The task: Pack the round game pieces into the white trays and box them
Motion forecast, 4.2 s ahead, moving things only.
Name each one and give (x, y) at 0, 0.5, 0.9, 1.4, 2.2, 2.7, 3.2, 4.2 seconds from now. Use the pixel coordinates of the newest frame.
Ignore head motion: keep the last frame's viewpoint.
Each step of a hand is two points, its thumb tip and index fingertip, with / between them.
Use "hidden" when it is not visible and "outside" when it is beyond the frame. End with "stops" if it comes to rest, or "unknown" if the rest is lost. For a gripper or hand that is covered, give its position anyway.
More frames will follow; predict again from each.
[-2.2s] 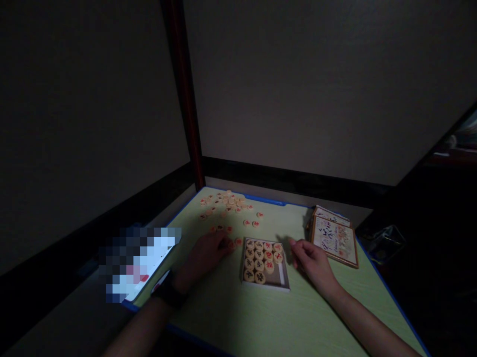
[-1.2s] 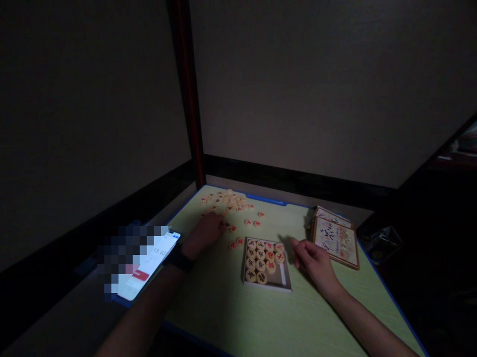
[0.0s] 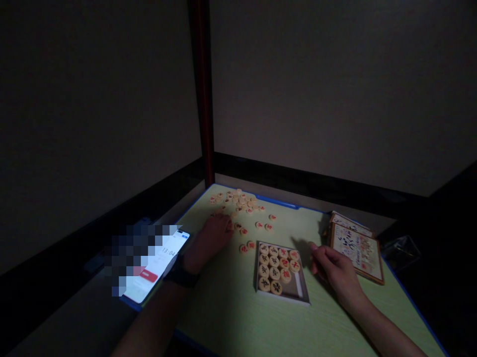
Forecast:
round wooden piece with red character: (262, 208) (259, 206) (258, 205) (280, 214) (302, 266) (294, 272) hidden hidden
round wooden piece with red character: (259, 225) (259, 225) (259, 225) (259, 225) (260, 224) (261, 226) (278, 233) (295, 275)
left hand: (229, 227)/(230, 232) (232, 234)/(228, 235) (233, 237)/(230, 234) (233, 236)/(230, 228) (261, 230)/(264, 226) (261, 229)/(262, 228) (278, 238)/(282, 232) (263, 223)/(266, 224)
right hand: (312, 244)/(317, 268) (268, 210)/(264, 211) (262, 210)/(260, 214) (284, 218)/(278, 219) (305, 274)/(303, 269) (300, 283)/(286, 275) (302, 273)/(298, 277) (302, 273)/(289, 272)

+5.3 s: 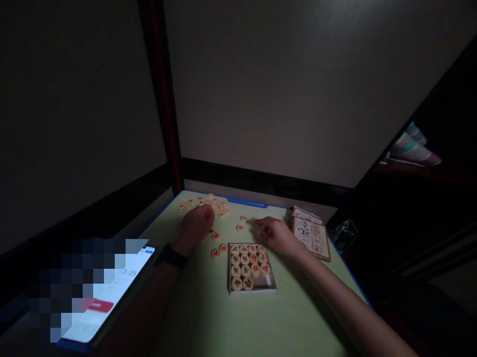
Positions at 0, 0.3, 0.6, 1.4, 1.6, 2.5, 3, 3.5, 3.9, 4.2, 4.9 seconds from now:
round wooden piece with red character: (244, 218) (242, 216) (246, 216) (258, 280) hidden hidden (257, 282) stops
round wooden piece with red character: (183, 207) (183, 207) (183, 207) (183, 207) (183, 207) (183, 207) (181, 206) (179, 204) (185, 208) (185, 205) (252, 240)
left hand: (208, 212)/(211, 218) (205, 218)/(207, 223) (209, 226)/(207, 230) (204, 222)/(202, 231) (204, 222)/(202, 230) (203, 222)/(201, 229) (189, 210)/(190, 208) (188, 215)/(184, 196) (189, 216)/(188, 213) (184, 211)/(187, 209) (251, 244)/(256, 232)
right hand: (261, 232)/(252, 227) (245, 221)/(240, 223) (248, 219)/(245, 221) (264, 285)/(261, 290) (264, 285)/(261, 298) (263, 284)/(253, 288) (265, 269)/(259, 275) (266, 269)/(260, 277) (271, 263)/(262, 266) (277, 249)/(271, 255) (271, 272)/(262, 267)

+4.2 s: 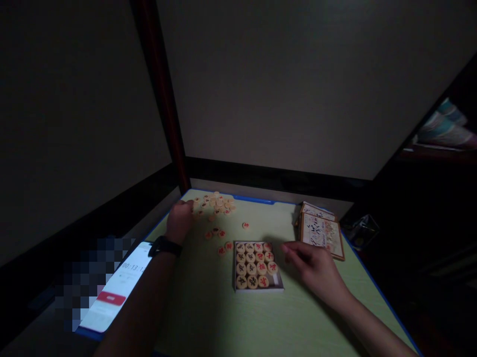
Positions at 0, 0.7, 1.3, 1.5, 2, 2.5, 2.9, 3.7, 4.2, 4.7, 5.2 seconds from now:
round wooden piece with red character: (191, 203) (257, 238) (257, 240) (257, 240) (257, 240) (264, 262) (273, 270) (263, 277) (264, 282) stops
left hand: (190, 209)/(193, 207) (256, 242)/(261, 230) (259, 245)/(260, 236) (259, 245)/(259, 237) (258, 245)/(259, 237) (263, 269)/(260, 263) (265, 263)/(258, 250) (205, 200)/(201, 211) (206, 200)/(201, 211) (205, 201)/(200, 212) (206, 215)/(207, 219)
right hand: (283, 247)/(277, 254) (278, 271)/(269, 265) (277, 273)/(269, 270) (280, 273)/(269, 268) (279, 273)/(267, 267) (274, 266)/(269, 270) (265, 269)/(277, 272) (266, 278)/(259, 274) (269, 274)/(264, 277) (269, 271)/(270, 284) (261, 232)/(255, 233)

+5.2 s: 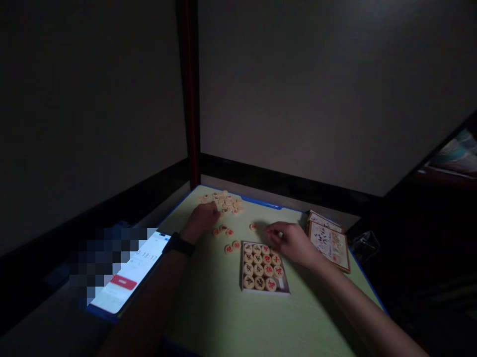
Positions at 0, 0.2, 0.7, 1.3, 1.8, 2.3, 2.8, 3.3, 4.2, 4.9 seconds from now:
round wooden piece with red character: (253, 226) (252, 226) (249, 223) (238, 217) (215, 194) (214, 196) (209, 193) (199, 187) stops
round wooden piece with dark character: hidden hidden hidden hidden (242, 207) (245, 211) (244, 222) stops
left hand: (216, 212)/(216, 217) (212, 209)/(213, 213) (211, 205)/(210, 208) (236, 223)/(243, 213) (222, 199)/(221, 193) (221, 199)/(219, 195) (217, 198)/(214, 193) (207, 188)/(203, 187) (210, 189)/(205, 189) (208, 186)/(205, 187)
right hand: (270, 236)/(263, 236) (253, 229)/(249, 225) (251, 226)/(247, 230) (242, 221)/(235, 213) (249, 211)/(241, 207) (248, 213)/(243, 217) (248, 210)/(239, 206) (238, 223)/(231, 229) (236, 221)/(223, 222) (240, 205)/(234, 205)

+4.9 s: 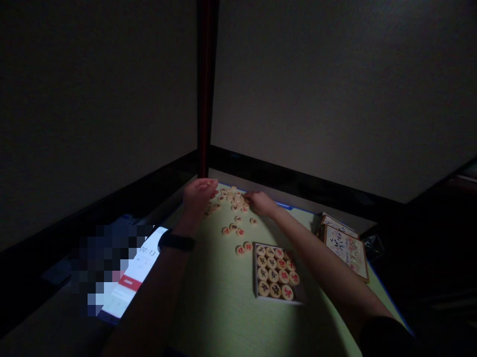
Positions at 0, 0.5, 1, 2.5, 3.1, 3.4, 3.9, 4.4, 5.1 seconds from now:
round wooden piece with red character: (212, 183) (213, 184) (214, 184) (263, 223) (274, 234) (276, 252) (279, 256) (307, 273) (292, 262)
round wooden piece with red character: (247, 199) (250, 202) (256, 207) (278, 231) (277, 240) (276, 257) (279, 261) (303, 277) (295, 271)
left hand: (219, 182)/(215, 182) (219, 183)/(216, 183) (222, 187)/(217, 184) (270, 233)/(266, 224) (278, 244)/(275, 237) (279, 267)/(273, 256) (280, 271)/(277, 253) (284, 267)/(285, 247) (302, 275)/(299, 267)
right hand: (249, 203)/(242, 202) (254, 205)/(251, 209) (257, 208)/(254, 210) (277, 234)/(273, 225) (276, 243)/(269, 230) (274, 265)/(268, 256) (277, 268)/(275, 263) (305, 285)/(300, 276) (296, 275)/(290, 260)

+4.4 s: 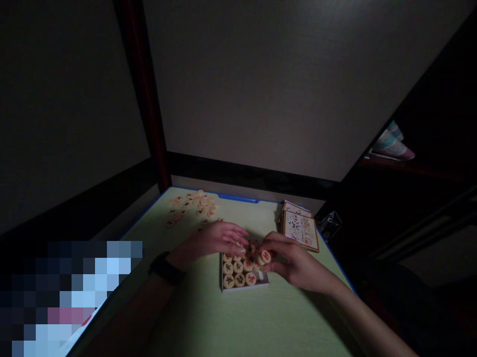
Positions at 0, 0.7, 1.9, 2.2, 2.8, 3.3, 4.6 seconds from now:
round wooden piece with red character: (265, 256) (253, 250) (240, 233) (244, 238) (255, 283) (265, 272) (269, 277)
round wooden piece with red character: (260, 260) (254, 257) (261, 277) (261, 277) hidden hidden hidden
left hand: (243, 256)/(247, 238) (257, 258)/(258, 252) (247, 241)/(247, 231) (251, 251)/(250, 237) (256, 296)/(247, 288) (238, 223)/(238, 224) (238, 242)/(231, 250)
right hand: (261, 267)/(258, 260) (255, 261)/(249, 249) (266, 281)/(257, 284) (268, 273)/(263, 280) (256, 292)/(247, 286) (259, 286)/(262, 273) (317, 227)/(323, 225)

